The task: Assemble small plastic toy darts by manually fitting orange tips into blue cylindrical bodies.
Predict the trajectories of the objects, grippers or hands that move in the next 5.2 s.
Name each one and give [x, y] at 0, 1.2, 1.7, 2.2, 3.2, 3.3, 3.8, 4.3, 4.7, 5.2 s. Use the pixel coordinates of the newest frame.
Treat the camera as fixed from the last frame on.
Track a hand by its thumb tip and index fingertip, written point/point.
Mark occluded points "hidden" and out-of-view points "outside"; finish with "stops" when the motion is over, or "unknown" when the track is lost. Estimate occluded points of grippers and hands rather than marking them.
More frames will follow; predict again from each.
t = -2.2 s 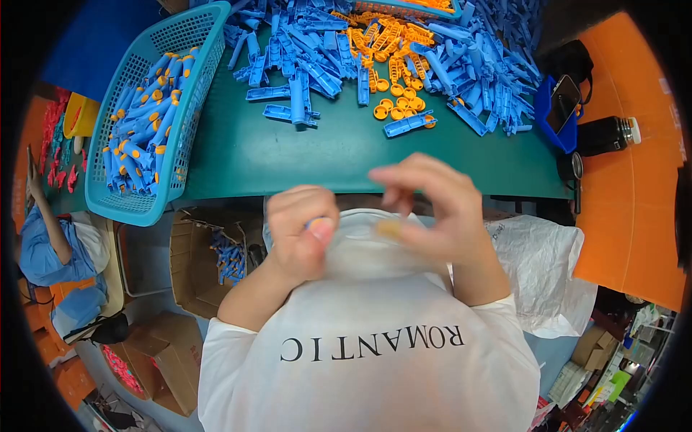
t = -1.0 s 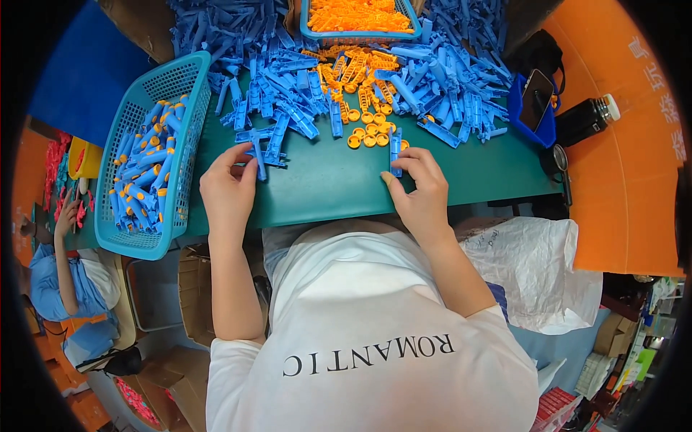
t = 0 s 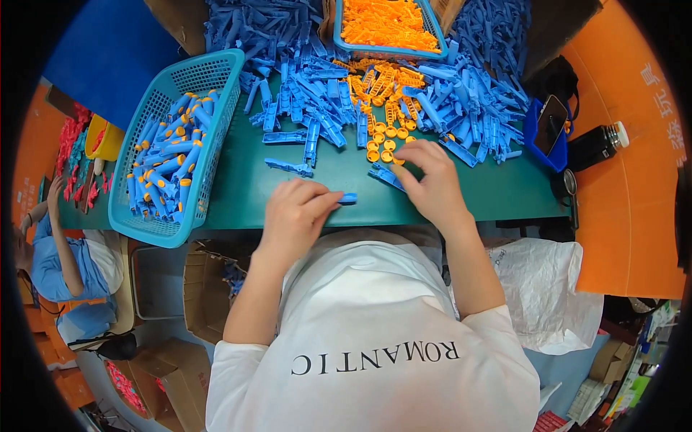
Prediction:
blue dart body half-shell: [335, 199] [349, 192] [348, 197] [341, 197] [346, 199] [342, 198] [351, 198] stops
blue dart body cover half: [387, 177] [387, 177] [387, 177] [387, 177] [387, 177] [387, 177] [387, 177] [394, 182] [404, 177] [390, 176]
orange ribbed insert: hidden [370, 138] [369, 137] [347, 190] [353, 198] [347, 197] [346, 199] [348, 198] stops
left hand: [331, 207]/[335, 195] [339, 209]/[338, 188] [337, 211]/[337, 187] [338, 210]/[336, 177] [339, 210]/[340, 199] [338, 209]/[341, 199] [334, 208]/[340, 193] [335, 211]/[341, 179] [338, 211]/[341, 178] [335, 214]/[347, 203]
right hand: [398, 166]/[402, 156] [375, 145]/[371, 137] [377, 145]/[373, 138] [364, 198]/[357, 191] [368, 213]/[359, 196] [366, 223]/[354, 201] [404, 193]/[403, 176] [407, 191]/[405, 178] [419, 186]/[416, 172] [398, 195]/[394, 175]

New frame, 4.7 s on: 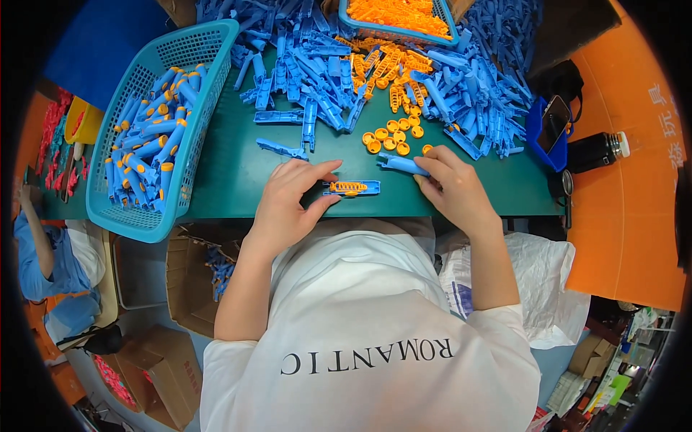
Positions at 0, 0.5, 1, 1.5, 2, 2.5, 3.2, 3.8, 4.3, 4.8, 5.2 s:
blue dart body half-shell: [353, 188] [355, 189] [339, 190] [354, 191] [351, 193] [351, 193] [345, 197] [342, 195] [350, 195] [356, 205] [354, 203]
blue dart body cover half: [404, 165] [393, 165] [338, 222] [369, 176] [351, 188] [352, 187] [344, 192] [342, 190] [351, 188] [354, 200] [352, 198]
orange ribbed insert: [348, 188] [350, 189] [335, 189] [350, 190] [350, 194] [351, 196] hidden hidden [351, 197] [369, 208] [367, 209]
left hand: [335, 199]/[340, 164] [331, 201]/[345, 190] [332, 198]/[333, 173] [335, 199]/[333, 171] [334, 199]/[333, 168] [328, 202]/[338, 182] [325, 202]/[333, 179] [326, 201]/[320, 162] [327, 200]/[328, 183] [345, 202]/[339, 196] [342, 192]/[340, 195]
right hand: [420, 176]/[418, 161] [400, 184]/[397, 163] [362, 221]/[353, 205] [386, 191]/[381, 171] [374, 199]/[367, 181] [370, 197]/[366, 179] [345, 207]/[340, 184] [339, 201]/[337, 186] [355, 199]/[348, 177] [361, 211]/[353, 190] [358, 209]/[354, 192]

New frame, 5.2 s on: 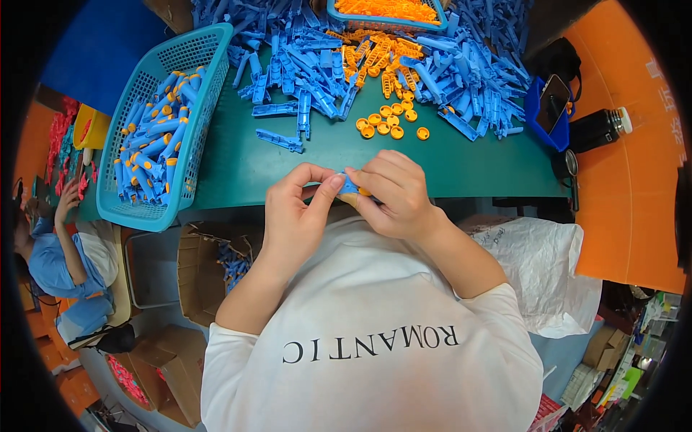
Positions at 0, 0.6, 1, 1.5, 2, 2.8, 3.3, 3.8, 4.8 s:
blue dart body half-shell: [350, 187] [344, 189] [353, 197] [379, 258] [379, 247] [364, 219] [334, 197] [338, 200] [353, 224]
blue dart body cover half: [349, 183] [344, 182] [353, 191] [379, 261] [378, 253] [366, 217] [336, 194] [339, 197] [353, 223]
orange ribbed insert: [363, 192] [339, 185] [351, 199] hidden hidden hidden [334, 202] [339, 208] hidden
round orange dart tip: [423, 133] [423, 133] [423, 133] [423, 133] [423, 133] [423, 133] [422, 132] [422, 123] [373, 225]
left hand: [337, 176]/[336, 179] [307, 173]/[308, 185] [320, 190]/[314, 194] [355, 279]/[348, 251] [338, 266]/[343, 238] [365, 237]/[381, 222] [318, 169]/[346, 190] [322, 175]/[355, 183] [368, 236]/[369, 213]
right hand: [355, 193]/[349, 175] [353, 201]/[362, 173] [364, 218]/[371, 186] [372, 278]/[362, 252] [384, 265]/[379, 238] [388, 210]/[382, 192] [421, 136]/[424, 128] [426, 121]/[427, 114] [379, 234]/[375, 213]

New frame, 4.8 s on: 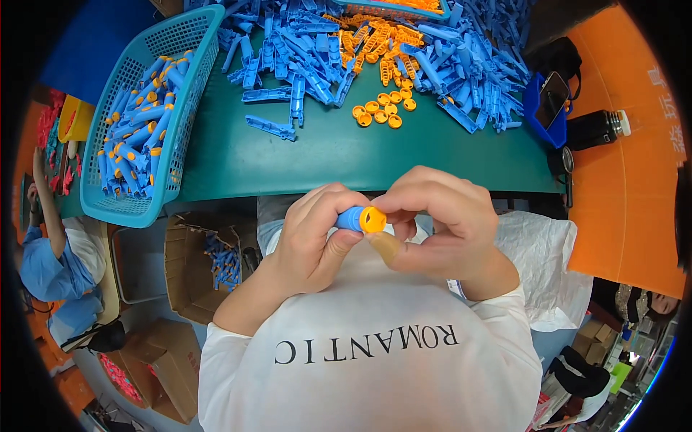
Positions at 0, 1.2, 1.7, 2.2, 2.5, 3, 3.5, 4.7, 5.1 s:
blue dart body half-shell: [350, 219] [321, 232] [335, 222] [294, 213] [120, 114] hidden hidden hidden hidden
blue dart body cover half: [350, 218] [321, 231] [335, 222] [294, 213] [120, 114] hidden hidden hidden hidden
round orange dart tip: [372, 220] [332, 235] [348, 229] [301, 222] [117, 98] hidden hidden hidden hidden
blue dart body half-shell: [270, 127] [270, 127] [270, 127] [270, 127] [270, 127] [275, 136] [257, 142] [301, 126] [287, 137]
left hand: [366, 233]/[367, 207] [354, 236]/[338, 230] [318, 250]/[338, 222] [322, 228]/[307, 212] [146, 99]/[134, 98] [269, 140]/[271, 129] [235, 133]/[242, 115] [308, 143]/[295, 117] [298, 141]/[288, 127]
right hand: [378, 230]/[375, 208] [365, 246]/[351, 224] [400, 165]/[399, 152] [398, 150]/[396, 145] [399, 152]/[396, 148] [395, 154]/[393, 150] [395, 152]/[394, 149] [318, 114]/[328, 95] [333, 98]/[339, 89]

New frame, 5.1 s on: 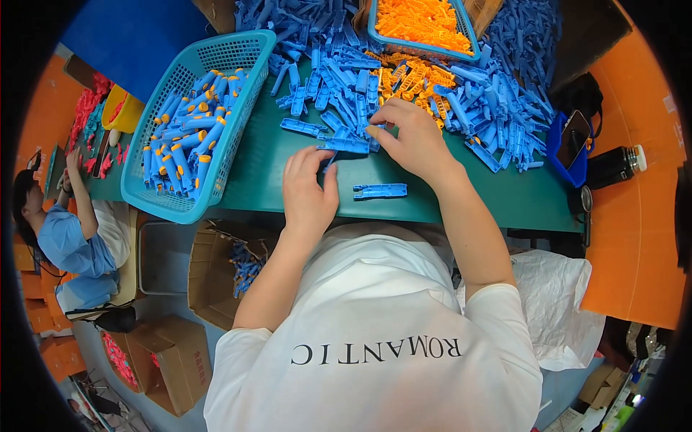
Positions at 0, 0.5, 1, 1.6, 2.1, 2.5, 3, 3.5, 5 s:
blue dart body half-shell: [327, 163] [329, 160] [327, 154] [315, 155] [352, 169] [365, 171] [358, 165] [350, 160] [350, 160]
blue dart body half-shell: [345, 145] [354, 162] [350, 173] [349, 181] [359, 181] [367, 185] [362, 191] [353, 171] [353, 171]
blue dart body half-shell: [334, 123] [334, 123] [334, 123] [334, 123] [349, 129] [353, 128] [321, 160] [345, 149] [345, 149]
left hand: [336, 167]/[328, 154] [331, 168]/[330, 159] [325, 166]/[324, 156] [307, 167]/[308, 158] [353, 194]/[349, 174] [373, 210]/[377, 185] [361, 227]/[366, 201] [338, 191]/[337, 163] [350, 213]/[352, 192]
right hand: [371, 132]/[377, 124] [357, 162]/[353, 145] [353, 163]/[363, 156] [355, 169]/[359, 162] [359, 140]/[369, 138] [365, 142]/[372, 139] [344, 155]/[328, 150] [369, 138]/[364, 131] [411, 142]/[401, 127]

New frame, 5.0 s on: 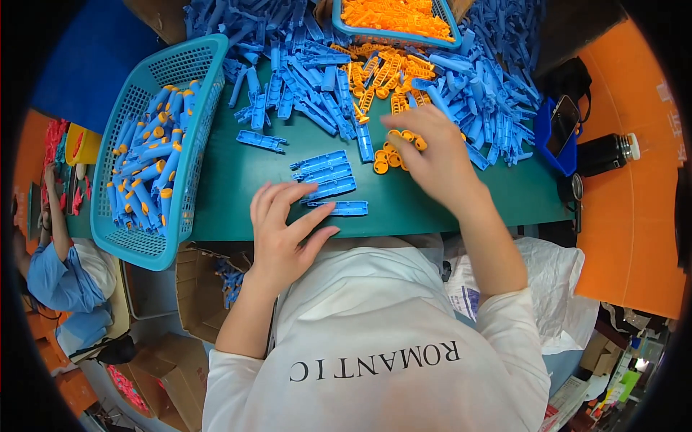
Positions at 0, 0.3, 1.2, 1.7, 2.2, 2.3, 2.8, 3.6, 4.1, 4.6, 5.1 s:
blue dart body half-shell: [342, 208] [337, 210] [343, 210] [343, 210] [340, 211] [340, 213] [339, 215] [340, 213] [341, 214] [345, 208] [359, 210]
orange ribbed insert: [360, 112] [364, 110] [360, 190] [332, 259] [346, 206] [342, 207] [335, 211] [339, 211] [340, 213] [342, 210] [355, 211]
blue dart body cover half: [475, 156] [475, 156] [475, 156] [475, 156] [475, 156] [475, 156] [475, 156] [475, 156] [475, 156] [475, 156] [443, 172]
left hand: [330, 228]/[330, 207] [330, 220]/[328, 216] [366, 199]/[369, 170] [341, 267]/[331, 252] [336, 225]/[322, 206] [337, 225]/[324, 207] [337, 225]/[330, 204] [335, 221]/[333, 207] [335, 221]/[334, 211] [327, 218]/[329, 209] [341, 222]/[342, 206]
right hand: [391, 145]/[378, 130] [369, 121]/[356, 111] [402, 187]/[398, 165] [351, 264]/[348, 256] [370, 214]/[364, 205] [366, 214]/[360, 206] [357, 219]/[350, 212] [356, 217]/[348, 212] [360, 226]/[347, 213] [440, 178]/[441, 162] [456, 179]/[456, 168]

